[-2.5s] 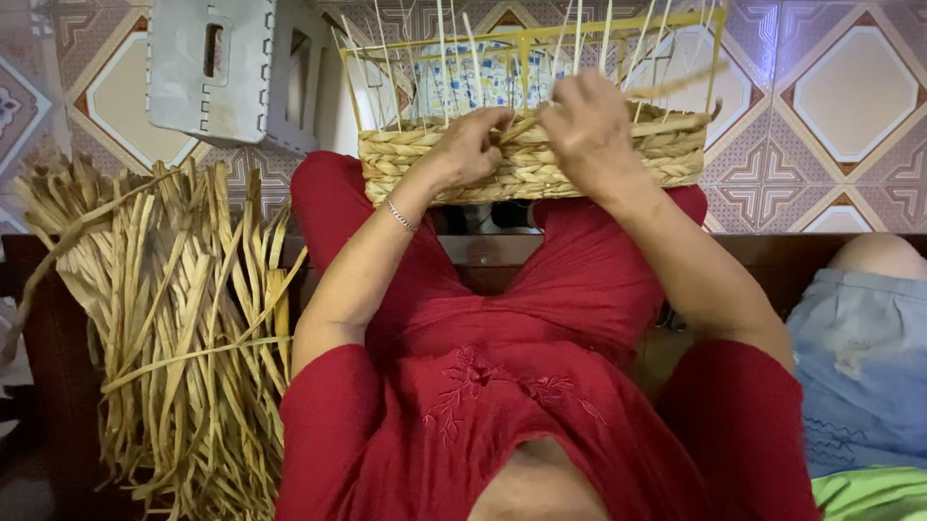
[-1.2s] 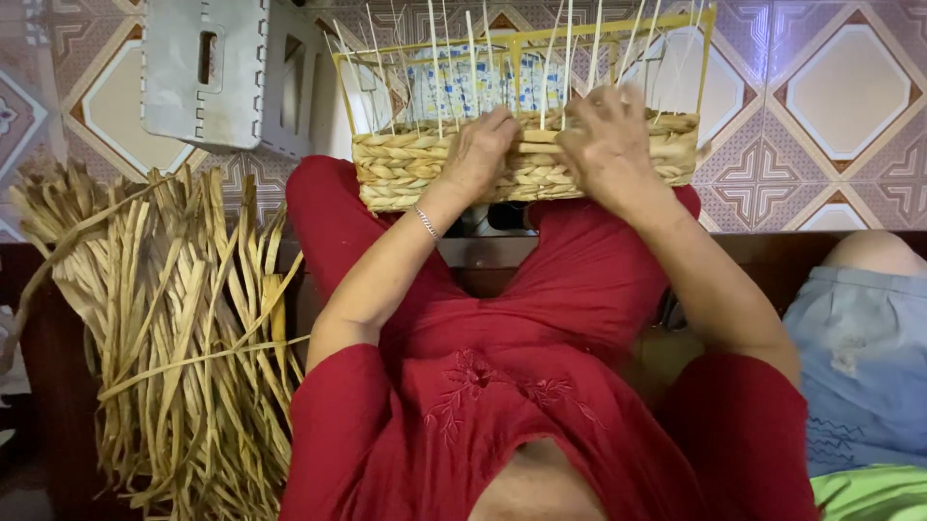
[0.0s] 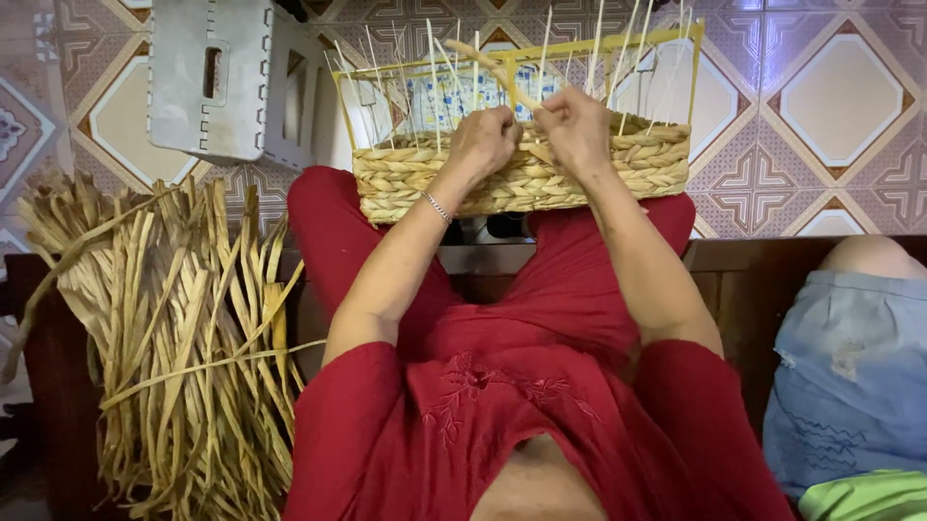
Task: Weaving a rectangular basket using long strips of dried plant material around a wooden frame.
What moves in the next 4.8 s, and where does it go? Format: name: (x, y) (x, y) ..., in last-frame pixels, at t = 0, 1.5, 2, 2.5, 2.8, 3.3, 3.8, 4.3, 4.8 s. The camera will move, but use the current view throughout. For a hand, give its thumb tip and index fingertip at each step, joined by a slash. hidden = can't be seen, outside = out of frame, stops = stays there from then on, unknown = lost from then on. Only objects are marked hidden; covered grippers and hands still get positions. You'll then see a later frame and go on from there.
rectangular woven basket with yellow frame: (519, 137) (524, 124) (513, 120) (510, 129) (508, 133) (496, 128) stops
long dried plant strip: hidden hidden hidden hidden hidden (233, 238) (447, 207) (708, 210) (625, 134)
left hand: (517, 128)/(512, 129) (374, 136)/(356, 126) (353, 127)/(352, 125) (362, 124)/(357, 133) (270, 177)/(255, 163) (225, 240)/(214, 239) (456, 205)/(458, 196) (487, 155)/(492, 146) (481, 164)/(483, 154)
right hand: (541, 114)/(542, 112) (655, 132)/(662, 132) (647, 140)/(653, 149) (649, 146)/(663, 149) (676, 133)/(692, 127) (697, 128)/(713, 116) (495, 183)/(481, 170) (775, 101)/(773, 83) (512, 133)/(520, 139)

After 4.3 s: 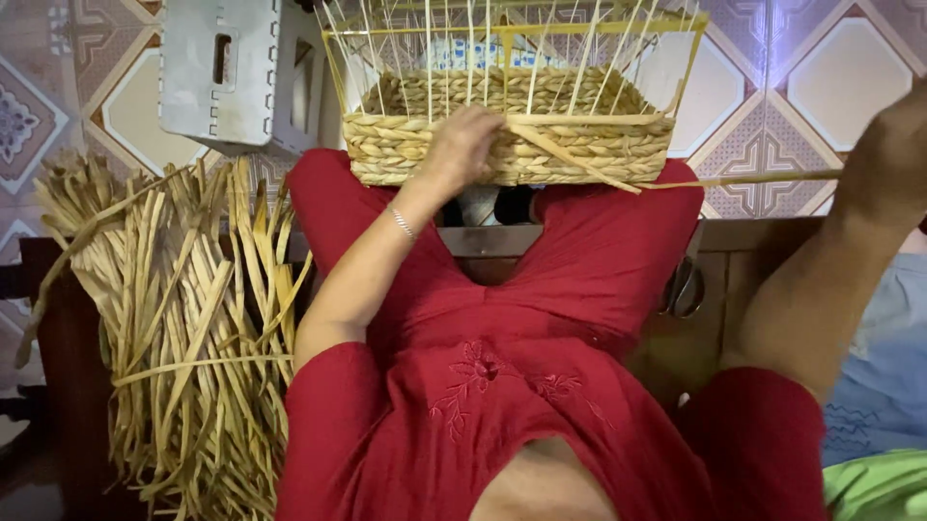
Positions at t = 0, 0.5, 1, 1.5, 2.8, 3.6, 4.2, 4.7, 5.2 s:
long dried plant strip: (724, 179) (640, 106) (647, 116) (665, 119) (680, 163) (696, 118) (681, 139) (684, 177) (699, 174)
left hand: (499, 135)/(503, 126) (493, 143)/(495, 133) (514, 127)/(515, 106) (519, 127)/(526, 102) (537, 115)/(545, 99) (557, 149)/(552, 131) (536, 126)/(538, 123) (538, 107)/(554, 86) (556, 145)/(560, 131)
right hand: (795, 61)/(792, 42) (524, 112)/(532, 118) (560, 105)/(548, 111) (532, 84)/(542, 79) (571, 148)/(594, 142) (594, 130)/(606, 122) (567, 124)/(590, 110) (579, 153)/(597, 147) (593, 100)/(602, 101)

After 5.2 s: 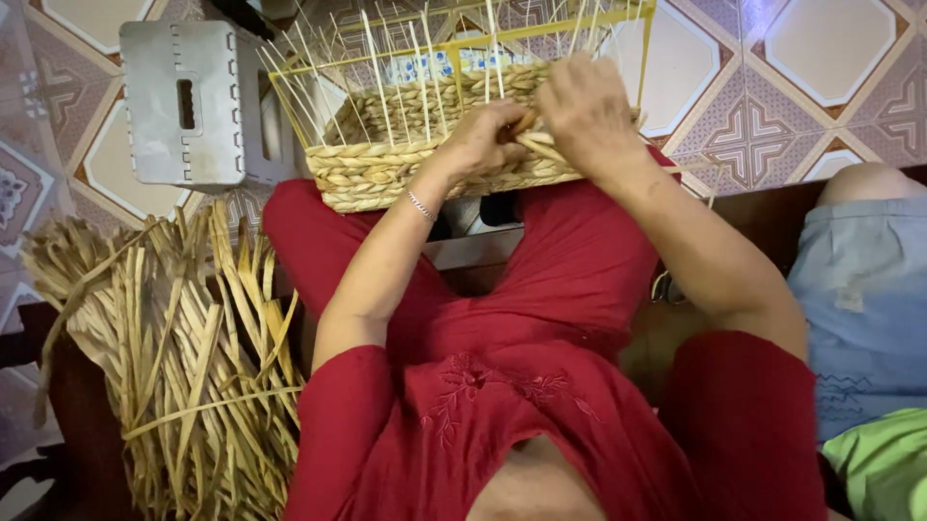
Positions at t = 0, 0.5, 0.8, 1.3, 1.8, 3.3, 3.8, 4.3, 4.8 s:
long dried plant strip: (659, 169) (580, 162) (575, 162) (580, 177) (580, 177) (580, 177) (580, 177) (580, 177) hidden
long dried plant strip: hidden hidden hidden hidden (227, 240) (836, 40) (648, 118) (564, 142) (691, 188)
long dried plant strip: hidden hidden hidden hidden (233, 261) (336, 242) stops
left hand: (525, 152)/(527, 138) (525, 134)/(523, 119) (524, 119)/(520, 96) (253, 227)/(239, 215) (232, 278)/(236, 284) (501, 144)/(498, 119) (510, 152)/(505, 144) (516, 124)/(508, 101) (518, 130)/(539, 121)
right hand: (553, 104)/(562, 104) (544, 118)/(580, 113) (563, 128)/(592, 125) (625, 119)/(635, 117) (633, 124)/(645, 112) (647, 42)/(636, 48) (536, 130)/(541, 129) (542, 143)/(555, 132) (572, 154)/(586, 141)

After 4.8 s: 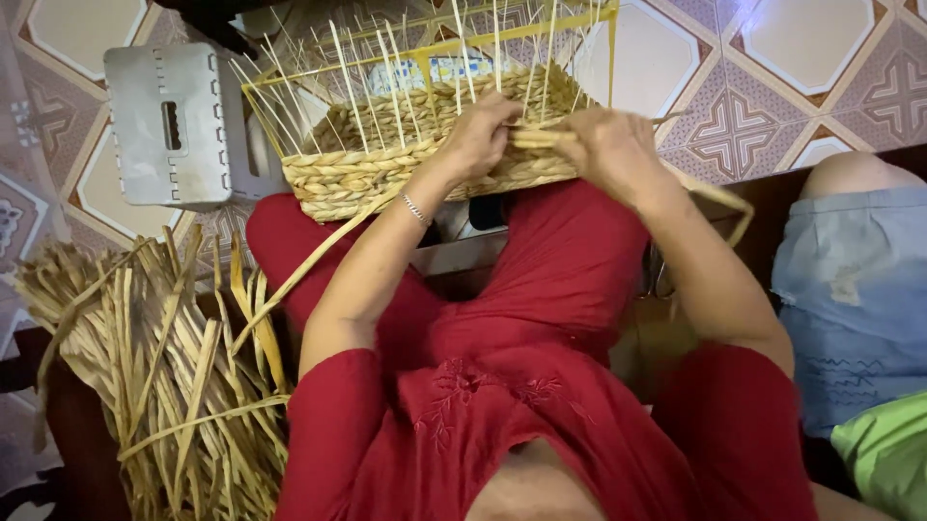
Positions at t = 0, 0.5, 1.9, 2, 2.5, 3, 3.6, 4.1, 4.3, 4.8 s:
long dried plant strip: (674, 174) (624, 144) (668, 152) (669, 150) (720, 141) (661, 156) (681, 167) (691, 128) (686, 93) (710, 137)
left hand: (500, 126)/(520, 116) (522, 130)/(516, 121) (514, 123)/(537, 105) (513, 127)/(540, 101) (558, 164)/(537, 141) (532, 142)/(528, 129) (535, 108)/(533, 55) (541, 139)/(565, 120) (560, 157)/(568, 128) (552, 128)/(549, 110)
right hand: (553, 147)/(566, 133) (560, 111)/(562, 110) (565, 145)/(566, 140) (569, 140)/(568, 133) (563, 120)/(562, 114) (545, 123)/(561, 122) (565, 150)/(584, 127) (568, 133)/(577, 126) (577, 107)/(578, 104) (573, 115)/(586, 108)

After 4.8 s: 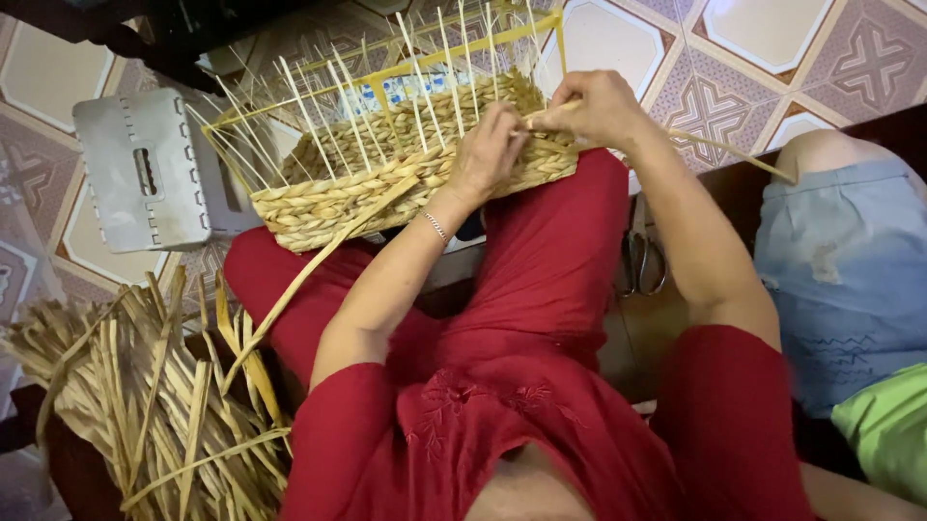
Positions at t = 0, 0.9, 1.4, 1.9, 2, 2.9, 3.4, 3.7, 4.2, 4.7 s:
long dried plant strip: (674, 133) (630, 124) (698, 86) (591, 154) (594, 150) stops
long dried plant strip: (307, 269) (307, 269) (307, 269) (307, 269) (307, 269) (290, 285) (486, 156) (673, 79) (650, 240) (724, 147)
left hand: (523, 135)/(518, 118) (532, 120)/(523, 98) (539, 137)/(551, 114) (541, 114)/(538, 117) (531, 112)/(532, 103) (439, 180)/(414, 166) (481, 179)/(473, 174) (526, 126)/(524, 112) (528, 125)/(526, 122) (518, 135)/(520, 132)
right hand: (543, 120)/(555, 112) (563, 155)/(577, 147) (569, 93)/(586, 103) (580, 106)/(578, 106) (576, 109)/(574, 107) (578, 103)/(587, 92) (509, 159)/(501, 143) (775, 15)/(742, 10) (579, 82)/(583, 78) (543, 111)/(558, 101)

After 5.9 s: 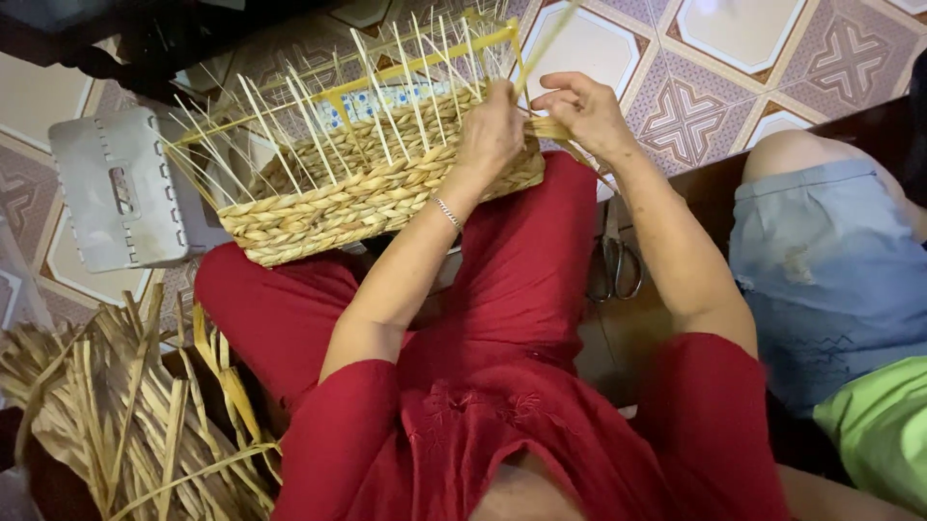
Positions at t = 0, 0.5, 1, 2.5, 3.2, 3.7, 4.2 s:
rectangular woven basket with yellow frame: (368, 153) (373, 152) (364, 159) (391, 190) (417, 173) (406, 172) (403, 176)
long dried plant strip: (587, 156) (696, 258) (673, 230) (398, 219) (490, 195) (558, 224) (570, 206)
left hand: (511, 107)/(507, 92) (529, 111)/(525, 122) (526, 113)/(513, 119) (304, 182)/(305, 187) (328, 197)/(327, 206) (310, 209)/(284, 166) (350, 215)/(340, 185)
right hand: (550, 102)/(543, 85) (530, 84)/(525, 74) (618, 102)/(601, 104) (338, 312)/(337, 280) (364, 191)/(396, 185) (394, 201)/(419, 181) (397, 193)/(420, 184)

